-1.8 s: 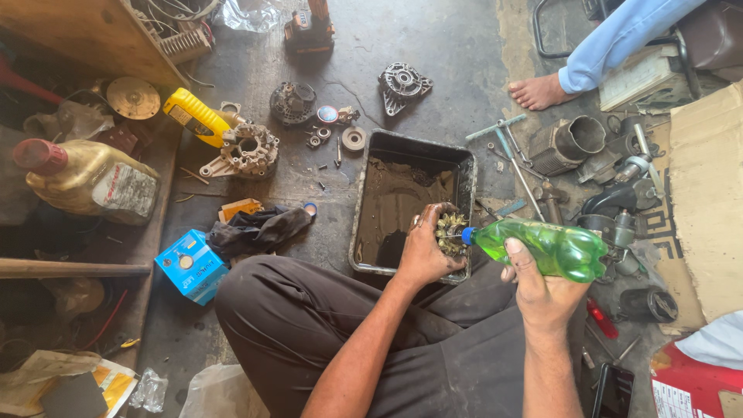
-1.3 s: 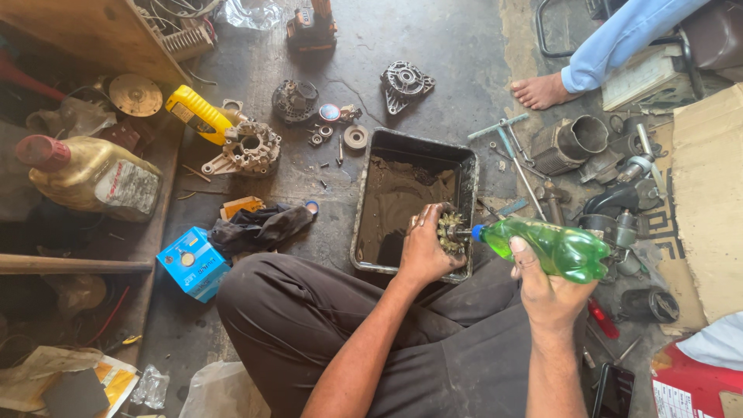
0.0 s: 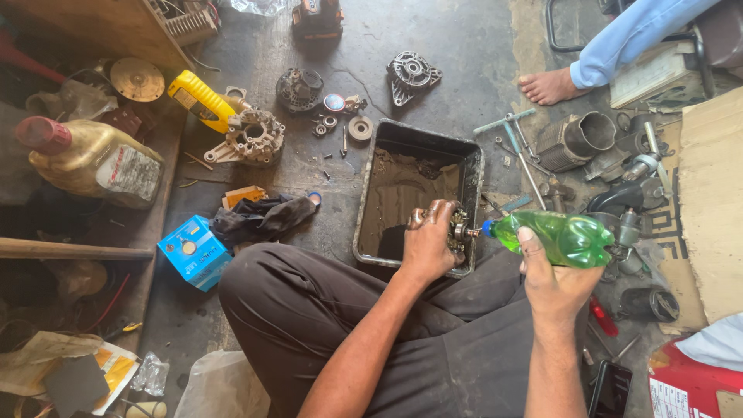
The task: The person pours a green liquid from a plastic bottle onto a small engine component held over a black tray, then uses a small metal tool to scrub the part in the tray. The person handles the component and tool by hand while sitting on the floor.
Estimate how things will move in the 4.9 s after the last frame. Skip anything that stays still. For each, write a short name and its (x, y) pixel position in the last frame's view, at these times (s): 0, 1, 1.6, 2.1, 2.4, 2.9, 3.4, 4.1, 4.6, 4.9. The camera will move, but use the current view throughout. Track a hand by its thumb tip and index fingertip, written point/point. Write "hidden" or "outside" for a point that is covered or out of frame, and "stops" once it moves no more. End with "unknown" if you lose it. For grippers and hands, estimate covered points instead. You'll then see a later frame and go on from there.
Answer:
green plastic bottle with blue cap: (551, 238) (563, 241) (559, 242) (560, 240) (557, 242) (559, 241) (558, 241) (571, 243) stops
left hand: (459, 255)/(454, 203) (468, 247)/(456, 216) (467, 246)/(460, 218) (469, 248)/(465, 220) (474, 250)/(464, 213) (473, 254)/(466, 215) (472, 251)/(464, 213) (473, 250)/(460, 202) (472, 248)/(460, 200) (473, 240)/(459, 202)
right hand: (524, 230)/(535, 224) (536, 230)/(548, 223) (532, 231)/(543, 223) (533, 229)/(545, 221) (528, 232)/(538, 223) (532, 230)/(543, 222) (530, 234)/(541, 227) (544, 235)/(558, 225) (546, 238)/(569, 228) (545, 235)/(564, 220)

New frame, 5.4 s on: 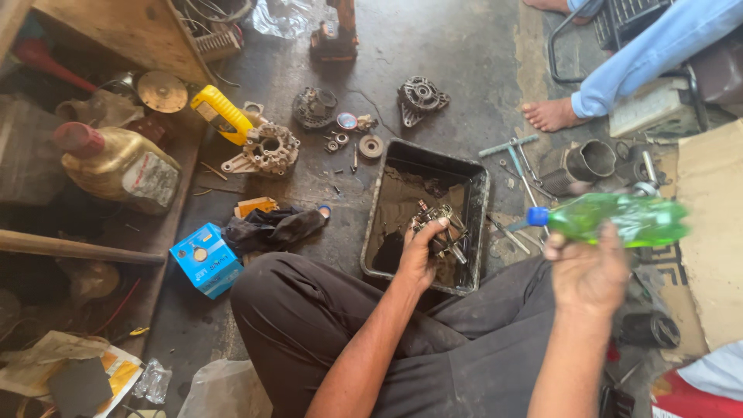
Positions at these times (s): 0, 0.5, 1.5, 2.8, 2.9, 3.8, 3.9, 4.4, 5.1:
green plastic bottle with blue cap: (613, 221) (610, 229) (550, 250) (568, 268) (569, 267) (566, 271) (567, 272) (559, 274) (557, 273)
metal alternator rotor with shaft: (439, 231) (435, 239) (440, 246) (445, 246) stops
left hand: (442, 222)/(443, 216) (407, 207)/(426, 213) (415, 210)/(450, 226) (423, 211)/(447, 224) (424, 212)/(451, 227) (427, 213)/(449, 226) (427, 215)/(445, 226) stops
right hand: (617, 220)/(620, 190) (656, 231)/(618, 210) (557, 242)/(556, 229) (534, 262)/(563, 238) (536, 265)/(561, 243) (540, 259)/(550, 255) (541, 259)/(551, 255) (530, 262)/(538, 258) (528, 259)/(537, 256)

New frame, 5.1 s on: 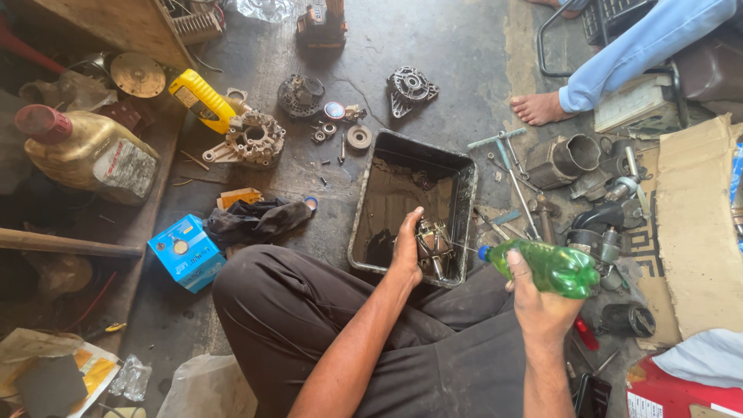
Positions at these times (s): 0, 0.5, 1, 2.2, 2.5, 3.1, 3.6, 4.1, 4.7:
green plastic bottle with blue cap: (544, 267) (536, 268) (536, 264) (530, 253) (527, 255) (520, 255) (523, 256) (518, 256) (529, 260)
left hand: (418, 209)/(429, 220) (421, 213)/(425, 219) (423, 218)/(424, 222) (429, 214)/(437, 225) (431, 216)/(438, 226) (426, 221)/(435, 229) (430, 218)/(435, 228) stops
right hand: (516, 253)/(525, 250) (506, 254)/(514, 253) (508, 251)/(517, 251) (501, 241)/(510, 243) (497, 242)/(508, 243) (492, 245)/(502, 245) (495, 245)/(508, 243) (490, 247)/(504, 242) (501, 245)/(509, 248)

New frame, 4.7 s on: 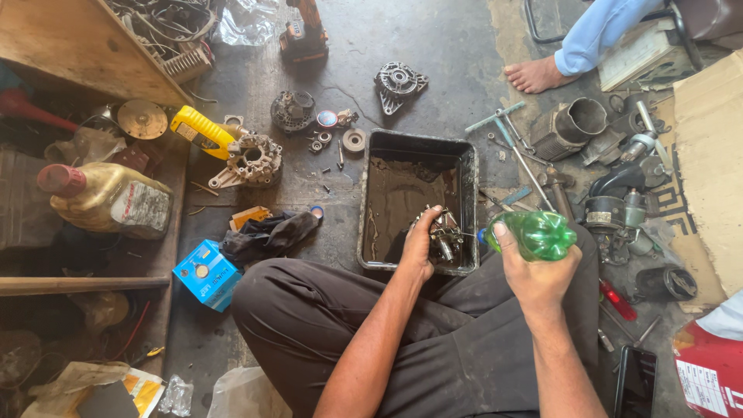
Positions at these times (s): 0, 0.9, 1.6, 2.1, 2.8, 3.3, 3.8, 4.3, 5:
green plastic bottle with blue cap: (531, 236) (521, 239) (516, 241) (506, 244) (514, 246) (519, 243) (540, 232) (559, 228) (547, 232)
metal alternator rotor with shaft: (442, 237) (440, 234) (437, 234) (437, 234) (431, 231) (431, 229) (440, 227) (452, 225) (456, 239)
left hand: (437, 208)/(442, 215) (429, 202)/(440, 212) (423, 203)/(437, 213) (422, 201)/(436, 212) (411, 203)/(431, 212) (409, 201)/(429, 209) (438, 204)/(444, 212) (476, 244)/(461, 210) (462, 254)/(454, 211)
right hand: (500, 225)/(509, 227) (490, 229)/(503, 225) (485, 229)/(495, 228) (476, 237)/(488, 237) (483, 237)/(494, 238) (488, 234)/(498, 232) (514, 221)/(527, 219) (530, 219)/(544, 213) (515, 224)/(528, 226)

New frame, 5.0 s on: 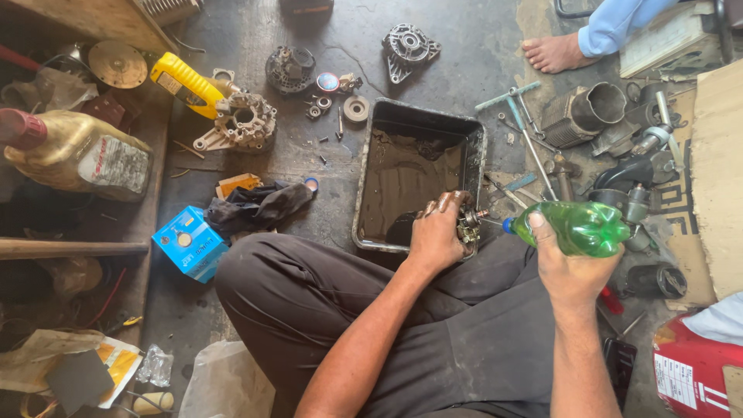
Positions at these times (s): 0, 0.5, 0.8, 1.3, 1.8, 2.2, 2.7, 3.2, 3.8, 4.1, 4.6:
green plastic bottle with blue cap: (569, 228) (576, 228) (576, 228) (581, 228) (587, 223) (582, 219) (579, 226) (570, 222) (540, 254) (535, 254) (520, 253)
metal alternator rotor with shaft: (464, 225) (468, 224) (472, 224) (473, 222) (476, 225) (477, 224) (464, 215) (449, 215) (437, 209) stops
left hand: (469, 241)/(465, 195) (475, 245)/(472, 204) (476, 248)/(478, 202) (484, 246)/(478, 204) (481, 246)/(482, 206) (482, 251)/(484, 209) (486, 227)/(472, 201) (447, 187)/(454, 197) (433, 184)/(440, 194) (428, 186)/(434, 197) (425, 186)/(432, 198)
right hand: (535, 215)/(548, 219) (541, 214)/(554, 215) (543, 216)/(556, 214) (549, 213)/(568, 211) (552, 210)/(565, 212) (548, 208)/(561, 208) (546, 214)/(564, 210) (549, 218)/(551, 210) (517, 260)/(524, 246) (510, 255)/(516, 245) (493, 252)/(501, 244)

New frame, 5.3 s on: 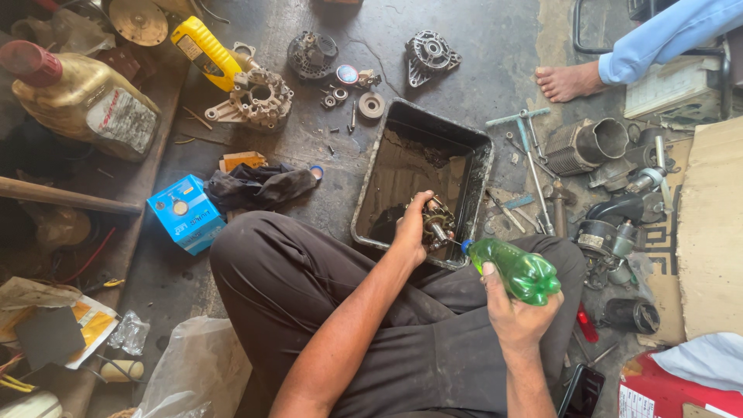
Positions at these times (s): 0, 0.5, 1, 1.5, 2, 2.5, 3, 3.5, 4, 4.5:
green plastic bottle with blue cap: (513, 268) (515, 260) (533, 257) (575, 244) (562, 242) (579, 244) (592, 249) (589, 251) (586, 244) (591, 248)
metal alternator rotor with shaft: (434, 222) (439, 217) (444, 217) (461, 217) (463, 218) (463, 219) (461, 229) stops
left hand: (429, 192)/(435, 206) (439, 192)/(444, 204) (455, 197)/(455, 205) (480, 233)/(465, 197) (483, 237)/(465, 197) (478, 218)/(466, 200) (468, 204)/(467, 215) (462, 206)/(463, 216) (468, 208)/(466, 215) (468, 211)/(468, 216)
right hand: (487, 265)/(500, 258) (490, 260)/(502, 254) (506, 257)/(518, 248) (543, 244)/(563, 233) (533, 243)/(551, 234) (549, 241)/(573, 229) (560, 245)/(584, 234) (558, 247)/(574, 236) (554, 244)/(568, 233) (561, 245)/(574, 237)

